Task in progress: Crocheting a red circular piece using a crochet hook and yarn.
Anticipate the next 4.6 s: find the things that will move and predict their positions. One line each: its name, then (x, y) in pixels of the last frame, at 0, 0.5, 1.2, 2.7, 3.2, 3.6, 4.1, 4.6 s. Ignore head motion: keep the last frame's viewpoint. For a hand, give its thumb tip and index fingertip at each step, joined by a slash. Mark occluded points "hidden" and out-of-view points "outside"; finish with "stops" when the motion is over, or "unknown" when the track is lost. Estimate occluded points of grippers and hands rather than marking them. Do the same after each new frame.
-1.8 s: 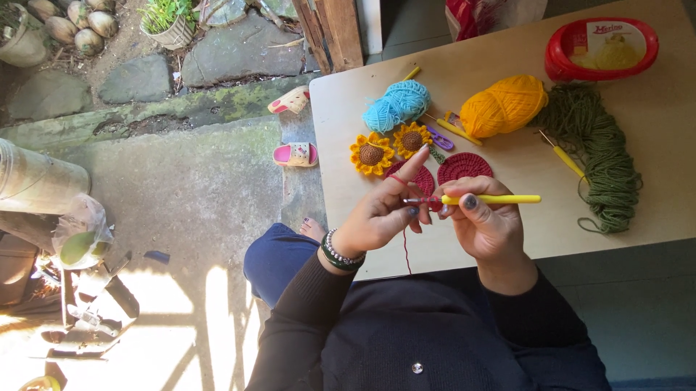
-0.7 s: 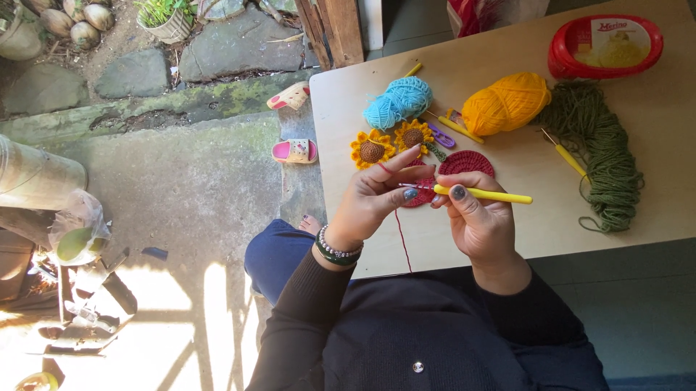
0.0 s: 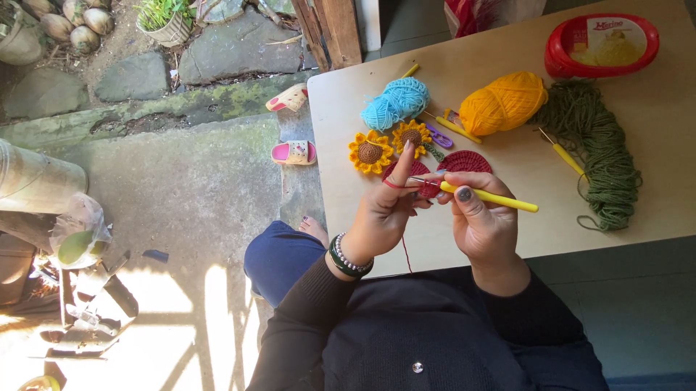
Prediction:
yellow-handled crochet hook: (476, 193) (471, 196) (468, 189) (472, 196) (481, 203) (493, 209) (508, 210) (482, 201)
small red crochet piece with yarn: (428, 190) (426, 194) (426, 190) (427, 195) (422, 207) (420, 208) (425, 215) (433, 208)
left hand: (414, 191)/(413, 141) (420, 202)/(419, 147) (424, 194)/(407, 136) (428, 198)/(431, 167) (433, 214)/(435, 164) (429, 215)/(434, 168) (424, 219)/(430, 217) (436, 211)/(440, 169)
right hand: (465, 191)/(453, 175) (457, 193)/(444, 181) (463, 186)/(450, 175) (467, 197)/(455, 185) (463, 205)/(454, 196) (473, 208)/(465, 202) (485, 217)/(472, 210) (471, 200)/(458, 193)

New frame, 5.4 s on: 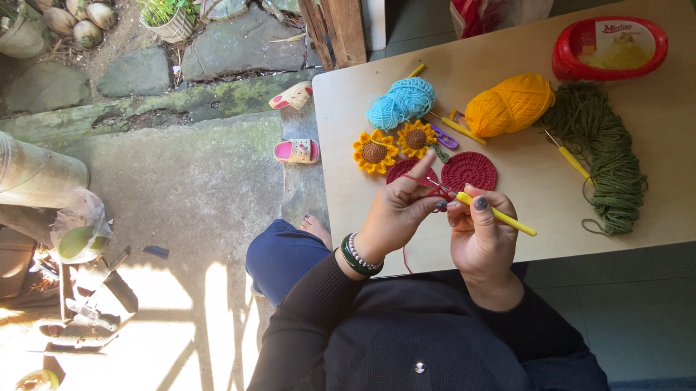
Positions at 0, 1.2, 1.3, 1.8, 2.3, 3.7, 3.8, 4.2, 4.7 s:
yellow-handled crochet hook: (485, 207) (494, 211) (500, 214) (504, 238) (511, 244) (519, 256) (524, 257) (502, 243) (500, 239)
small red crochet piece with yarn: (440, 198) (440, 207) (440, 208) (438, 222) (437, 222) (438, 237) (438, 238) (445, 229) (449, 223)
left hand: (444, 202)/(433, 151) (448, 212)/(445, 164) (444, 215)/(444, 166) (440, 228)/(448, 191) (438, 227)/(450, 196) (435, 241)/(454, 204) (434, 241)/(454, 208) (457, 243)/(458, 175) (454, 230)/(446, 168)
right hand: (480, 201)/(471, 187) (482, 210)/(475, 197) (484, 215)/(477, 203) (482, 233)/(478, 226) (490, 246)/(485, 237) (498, 257)/(489, 246) (500, 259)/(492, 248) (486, 242)/(480, 227) (488, 236)/(479, 223)

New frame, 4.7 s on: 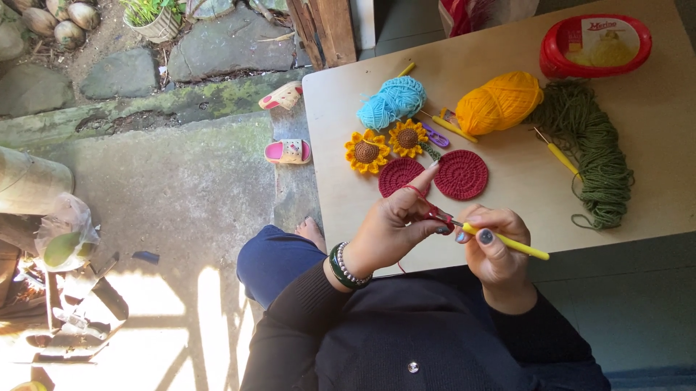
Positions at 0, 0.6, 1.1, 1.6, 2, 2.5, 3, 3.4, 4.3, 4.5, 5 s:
yellow-handled crochet hook: (492, 236) (489, 234) (498, 234) (499, 228) (492, 228) (483, 229) (481, 221) (475, 213) (476, 211) (480, 207) (479, 193)
small red crochet piece with yarn: (442, 222) (443, 212) (449, 217) (456, 216) (448, 219) (435, 221) (435, 211) (436, 214) (429, 206) (428, 200) (434, 197)
left hand: (447, 228)/(438, 167) (443, 218)/(435, 173) (442, 214)/(453, 202) (439, 222)/(441, 171) (431, 231)/(438, 184) (434, 218)/(439, 169) (420, 213)/(440, 166) (433, 212)/(433, 169) (427, 207)/(436, 158) (424, 193)/(430, 183) (394, 192)/(402, 176)
right hand: (480, 233)/(472, 221) (479, 236)/(470, 222) (486, 230)/(472, 219) (486, 226)/(481, 213) (477, 228)/(467, 217) (478, 225)/(459, 214) (478, 218)/(460, 202) (462, 211)/(457, 193) (434, 204)/(439, 192) (435, 200)/(437, 192) (437, 192)/(440, 183)

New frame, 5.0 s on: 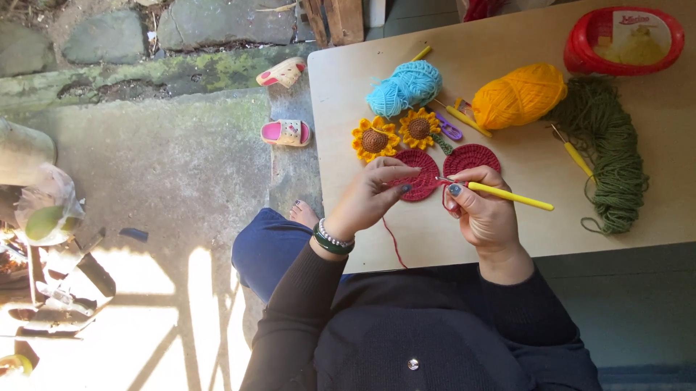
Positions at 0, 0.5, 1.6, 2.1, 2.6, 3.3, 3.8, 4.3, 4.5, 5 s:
yellow-handled crochet hook: (496, 192) (486, 194) (491, 215) (491, 220) (503, 219) (506, 219) (505, 217) (478, 211) stops
small red crochet piece with yarn: (447, 193) (439, 204) (437, 217) (441, 217) (452, 217) (455, 209) (456, 208) (434, 206) (438, 213) (430, 205)
left hand: (405, 186)/(415, 169) (420, 208)/(432, 189) (431, 218)/(416, 158) (415, 215)/(414, 161) (400, 216)/(400, 160) (396, 222)/(394, 165) (391, 220)/(386, 162) (429, 212)/(413, 159) (427, 211)/(414, 160) (422, 213)/(417, 162)
right hand: (451, 188)/(454, 178) (440, 196)/(441, 187) (434, 208)/(445, 201) (437, 213)/(447, 204) (448, 215)/(457, 206) (452, 212)/(462, 201) (453, 212)/(462, 199) (427, 205)/(435, 192) (446, 200)/(435, 187) (461, 206)/(455, 195)

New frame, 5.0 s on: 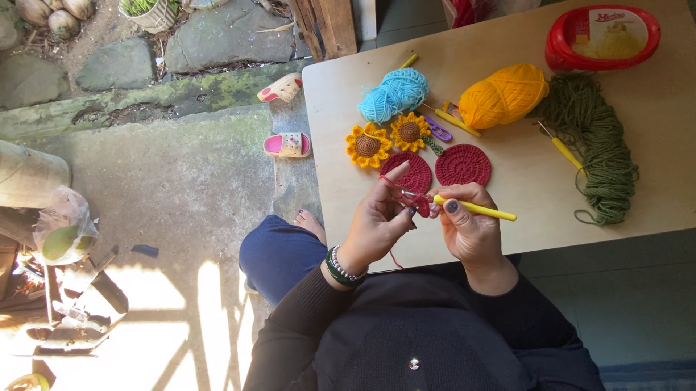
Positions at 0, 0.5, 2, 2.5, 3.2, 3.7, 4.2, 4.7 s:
yellow-handled crochet hook: (461, 205) (458, 208) (456, 201) (455, 201) (464, 226) (469, 229) (485, 217) (470, 202)
small red crochet piece with yarn: (420, 204) (420, 206) (414, 203) (411, 202) (425, 215) (431, 219) (439, 209) (425, 202)
left hand: (413, 212)/(405, 164) (412, 209)/(409, 168) (422, 213)/(417, 190) (416, 207)/(407, 164) (409, 219)/(440, 150) (418, 213)/(453, 145) (424, 229)/(454, 162) (432, 207)/(423, 161)
right hand: (449, 203)/(443, 193) (446, 207)/(438, 198) (446, 197)/(434, 187) (446, 198)/(433, 184) (446, 222)/(434, 208) (461, 229)/(449, 214) (478, 217)/(466, 201) (465, 196)/(455, 185)

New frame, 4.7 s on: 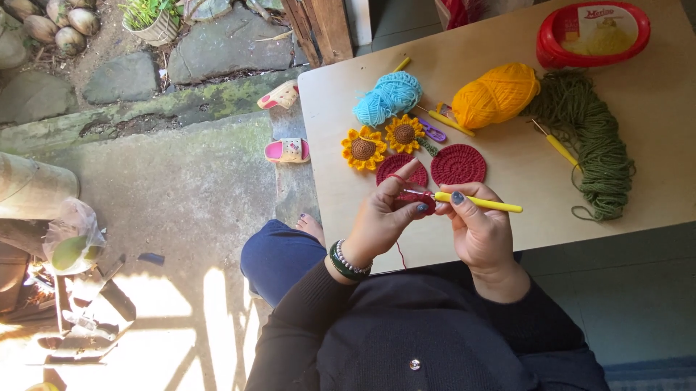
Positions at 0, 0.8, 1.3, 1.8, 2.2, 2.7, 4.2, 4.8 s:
left hand: (427, 207)/(417, 161) (427, 205)/(418, 171) (424, 206)/(415, 169) (422, 218)/(418, 170) (419, 212)/(416, 169) (410, 201)/(409, 159) (423, 221)/(428, 210) (427, 203)/(425, 189)

